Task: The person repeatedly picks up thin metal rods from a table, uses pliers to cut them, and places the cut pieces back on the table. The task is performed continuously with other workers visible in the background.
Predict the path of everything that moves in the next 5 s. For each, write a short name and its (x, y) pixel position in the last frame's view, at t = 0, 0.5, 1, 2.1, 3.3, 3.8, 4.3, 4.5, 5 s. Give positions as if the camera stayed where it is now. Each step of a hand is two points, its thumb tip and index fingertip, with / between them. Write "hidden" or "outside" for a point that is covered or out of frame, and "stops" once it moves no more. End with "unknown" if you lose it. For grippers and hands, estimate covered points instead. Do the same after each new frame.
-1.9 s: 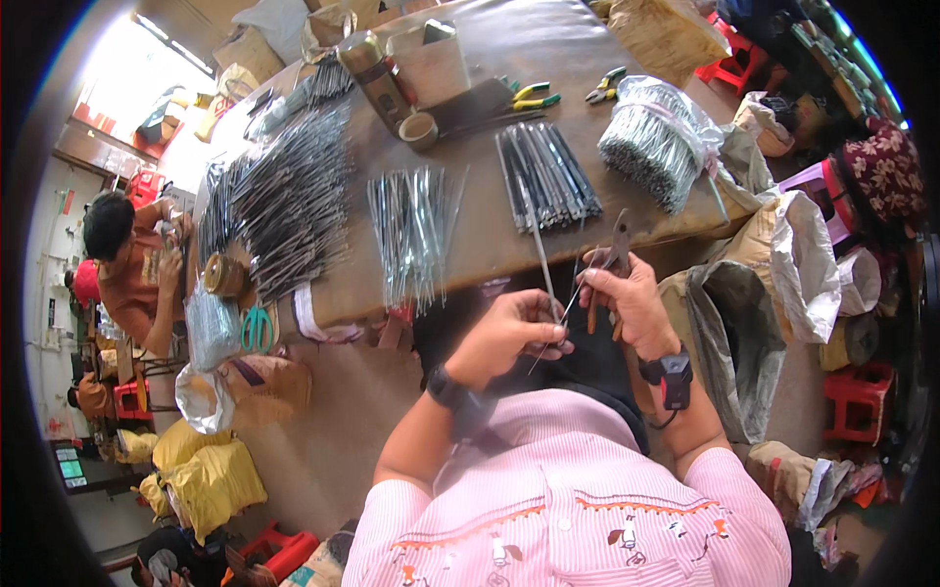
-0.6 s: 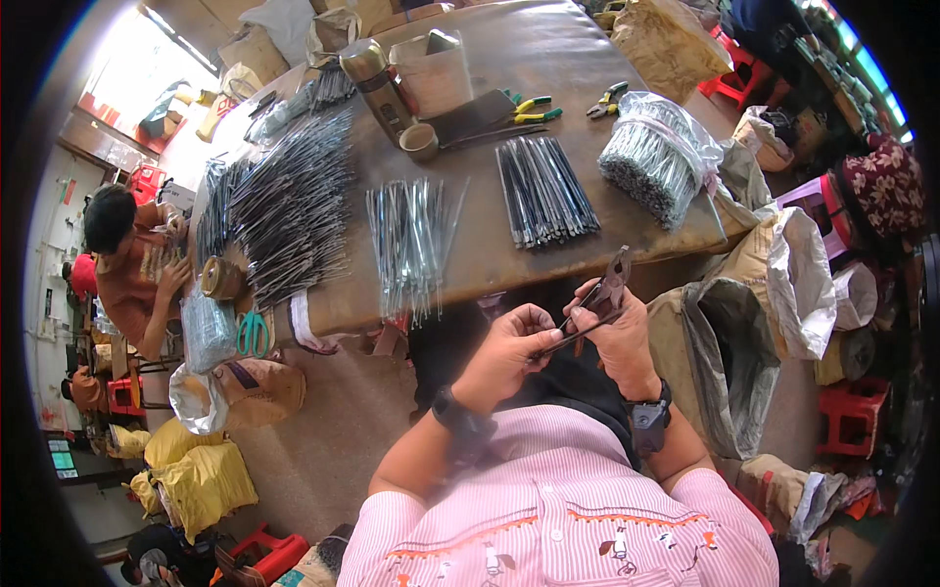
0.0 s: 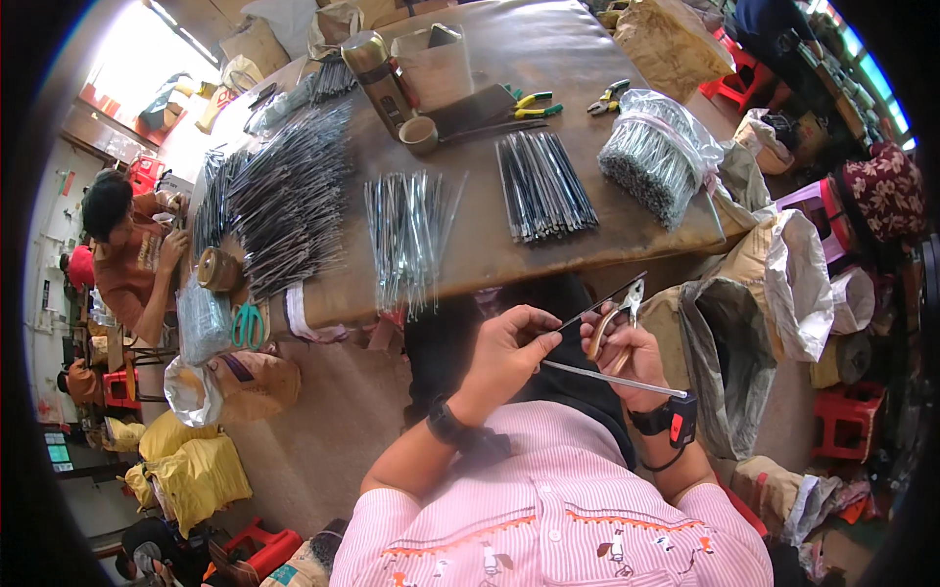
brown-handled pliers: (624, 316) (632, 304) (634, 307) (615, 319) (584, 320) (573, 306) (475, 328) (445, 357) (437, 375)
hinged metal rod: (590, 374) (593, 380) (591, 369) (578, 378) (557, 334) hidden hidden hidden hidden
left hand: (558, 337)/(557, 327) (562, 340)/(563, 334) (565, 340)/(564, 337) (551, 341)/(558, 325) (542, 334)/(545, 307) (415, 256)/(405, 246) (484, 326)/(501, 330) (447, 334)/(467, 323) (422, 338)/(444, 358)
right hand: (614, 333)/(605, 307) (582, 328)/(590, 305) (579, 326)/(591, 304) (625, 318)/(593, 316) (595, 346)/(583, 319) (576, 341)/(566, 310) (504, 350)/(495, 321) (471, 394)/(439, 330) outside

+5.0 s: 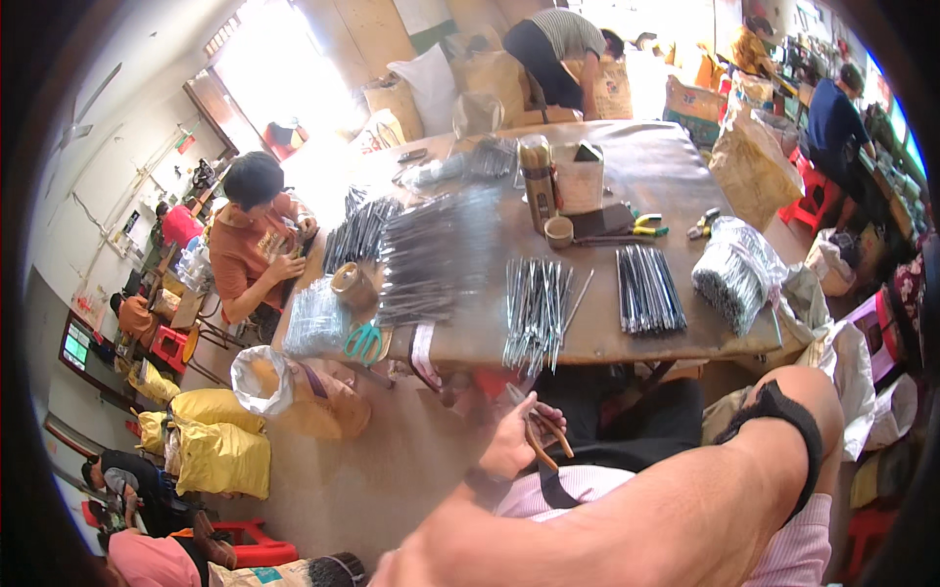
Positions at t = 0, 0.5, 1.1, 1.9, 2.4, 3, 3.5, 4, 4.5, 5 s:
brown-handled pliers: (536, 426) (544, 430) (537, 433) (537, 436) (634, 399) (709, 404) (689, 412) (687, 418) (770, 362) (753, 332)
hinged metal rod: hidden hidden hidden hidden hidden hidden hidden (609, 296) (600, 303) (604, 330)
left hand: (532, 393)/(547, 412) (543, 400)/(553, 417) (530, 401)/(540, 413) (528, 398)/(538, 415) (628, 368)/(641, 381) (589, 327)/(582, 305) (592, 317)/(581, 296) (610, 314)/(603, 317) (594, 328)/(598, 326) (598, 357)/(601, 357)
right hand: (472, 565)/(424, 556) outside (647, 417)/(641, 417) (685, 407)/(678, 405) (631, 441)/(654, 376) (701, 439)/(695, 414) (681, 444)/(675, 424) (677, 446)/(674, 429) (769, 369)/(759, 358) (743, 341)/(754, 334)

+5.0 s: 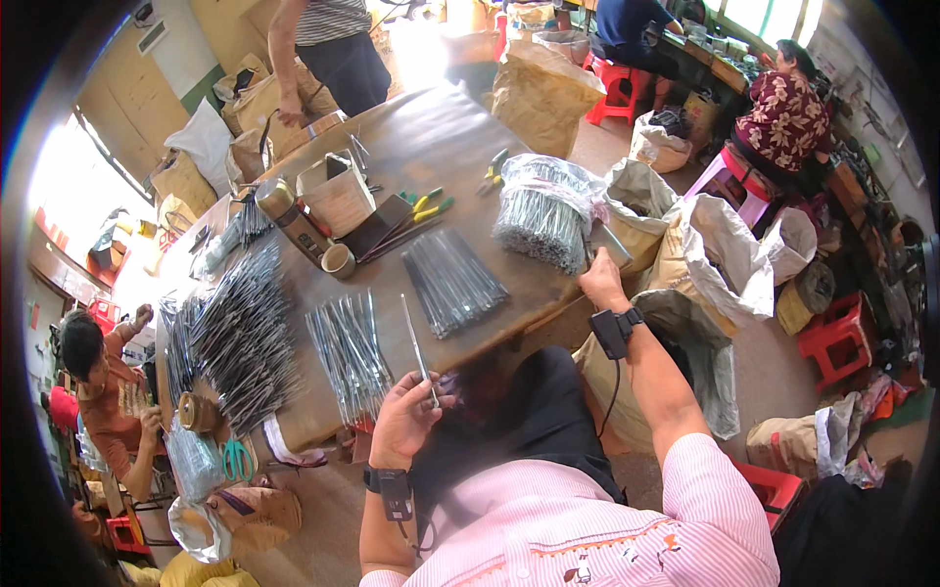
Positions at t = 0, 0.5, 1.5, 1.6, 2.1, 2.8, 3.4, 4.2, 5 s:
brown-handled pliers: (593, 257) (605, 262) (593, 296) (577, 312) (539, 352) (515, 364) (521, 350) (541, 377) (523, 391)
hinged metal rod: (419, 349) (398, 372) (440, 350) (459, 351) (444, 378) (423, 372) (470, 373) (514, 419) (526, 419)
thin metal wire: hidden hidden (586, 295) (571, 317) (496, 392) (486, 390) (500, 396) (497, 363) (506, 354)
left hand: (425, 381)/(430, 377) (407, 402)/(411, 397) (460, 405)/(464, 393) (475, 412)/(480, 399) (476, 426)/(469, 412) (470, 422)/(465, 413) (490, 433)/(492, 414) (479, 399)/(480, 387) (476, 400)/(479, 384)
right hand: (586, 271)/(595, 258) (591, 279)/(601, 272) (586, 288)/(584, 288) (561, 320)/(562, 311) (506, 378)/(511, 364) (490, 384)/(494, 366) (501, 375)/(501, 358) (551, 381)/(528, 385) (540, 413)/(511, 377)

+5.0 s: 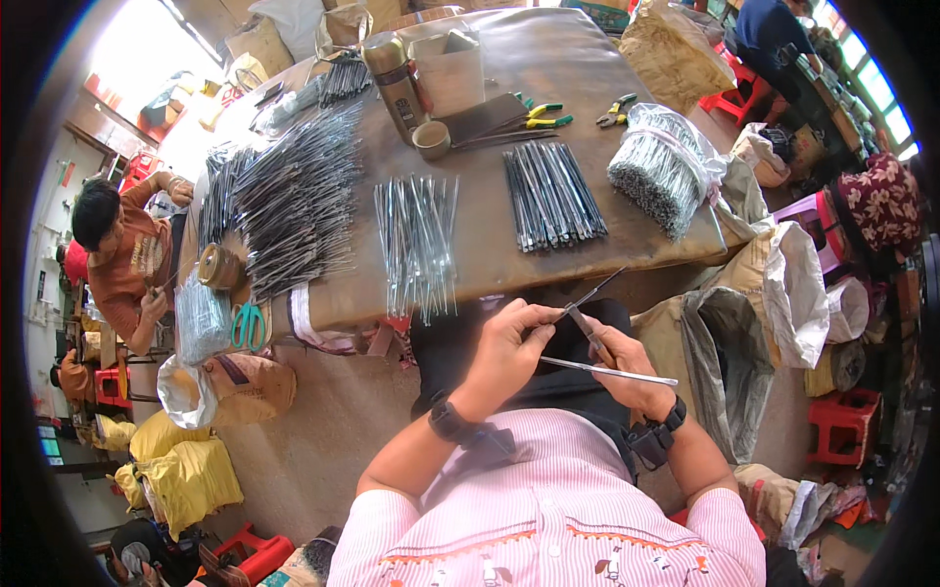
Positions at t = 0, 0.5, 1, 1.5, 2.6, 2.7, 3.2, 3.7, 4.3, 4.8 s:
brown-handled pliers: (592, 338) (593, 325) (612, 314) (583, 327) (699, 217) (704, 219) (707, 231) (664, 276) (629, 302) (633, 296)
hinged metal rod: (595, 368) (574, 299) hidden hidden hidden hidden hidden hidden hidden hidden
hinged metal rod: hidden hidden hidden hidden (518, 230) (510, 239) (513, 247) (575, 269) (547, 285) (568, 296)
thin metal wire: hidden hidden hidden hidden hidden hidden (695, 224) (640, 289) (610, 306) (596, 320)
left hand: (550, 330)/(559, 314) (536, 334)/(537, 310) (406, 255)/(396, 254) (522, 233)/(503, 225) (511, 267)/(510, 258) (502, 281)/(500, 270) (502, 313)/(507, 298) (560, 330)/(563, 312) (569, 334)/(563, 321) (567, 364)/(574, 346)
right hand: (600, 367)/(586, 318) (596, 352)/(585, 324) (608, 350)/(593, 316) (589, 371)/(567, 332) (682, 228)/(687, 224) (684, 232)/(688, 230) (706, 213)/(701, 215) (647, 283)/(648, 273) (595, 314)/(604, 300) (608, 306)/(608, 293)

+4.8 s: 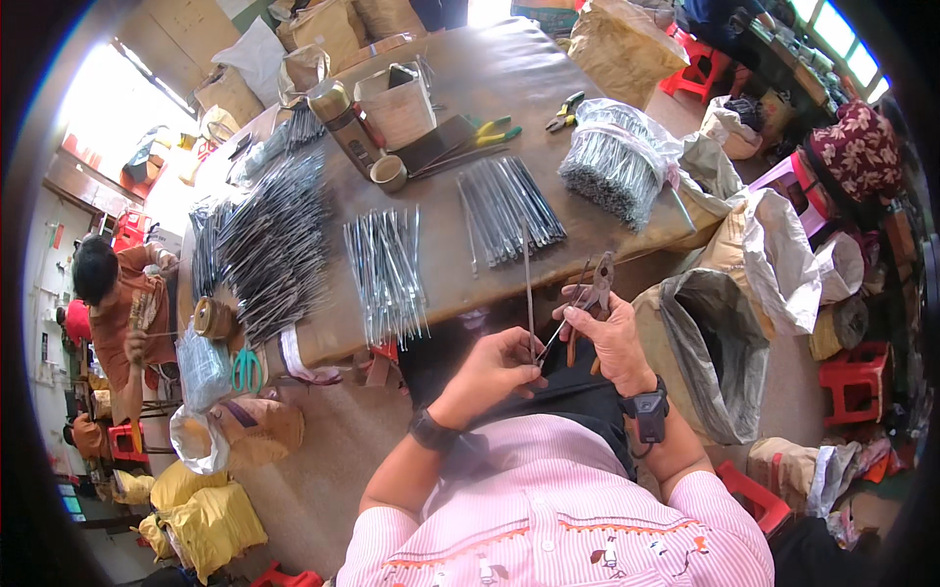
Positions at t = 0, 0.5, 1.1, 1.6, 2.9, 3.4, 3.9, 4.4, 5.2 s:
brown-handled pliers: (595, 295) (589, 299) (592, 333) (582, 342) (583, 335) (580, 337) (658, 274) (672, 238) (674, 240)
hinged metal rod: (530, 305) (552, 339) (587, 378) (585, 369) hidden hidden hidden hidden hidden
hinged metal rod: hidden hidden hidden hidden hidden hidden (470, 252) (484, 270) (464, 284)
thin metal wire: (561, 324) (570, 311) (581, 306) (575, 298) hidden hidden hidden hidden hidden
left hand: (538, 371)/(543, 352) (539, 339)/(539, 344) (540, 345)/(548, 331) (534, 342)/(543, 327) (409, 279)/(394, 273) (477, 255)/(464, 249) (463, 273)/(476, 270) (498, 337)/(501, 325) (483, 343)/(479, 329)
right hand: (571, 309)/(570, 295) (562, 319)/(563, 306) (590, 380)/(567, 355) (591, 379)/(572, 326) (588, 367)/(569, 334) (586, 370)/(565, 342) (666, 276)/(645, 271) (651, 240)/(654, 234) (657, 228)/(656, 231)

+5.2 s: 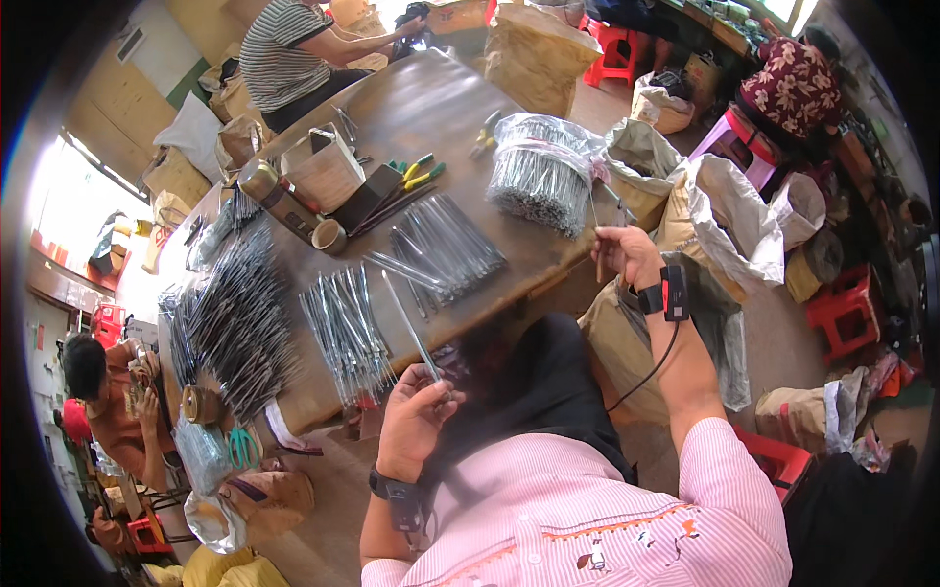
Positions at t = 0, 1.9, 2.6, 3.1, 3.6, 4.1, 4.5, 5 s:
brown-handled pliers: (617, 235) (546, 316) (551, 320) (546, 347) (537, 357) (536, 358) (526, 350) (562, 343)
hinged metal rod: (413, 332) (488, 335) (507, 360) (550, 384) (550, 372) (549, 368) (492, 327) hidden
thin metal wire: (593, 214) (521, 353) (522, 325) (529, 317) (526, 313) (522, 317) hidden hidden
left hand: (443, 383)/(437, 370) (513, 397)/(515, 374) (502, 363)/(499, 361) (501, 370)/(505, 355) (495, 367)/(500, 353) (494, 364)/(498, 350) (453, 345)/(454, 329) (400, 329)/(370, 307)
right hand: (597, 227)/(597, 230) (525, 337)/(521, 325) (531, 328)/(523, 329) (561, 399)/(529, 369) (563, 385)/(533, 347) (557, 378)/(542, 363) (543, 377)/(524, 360) (569, 373)/(550, 354)

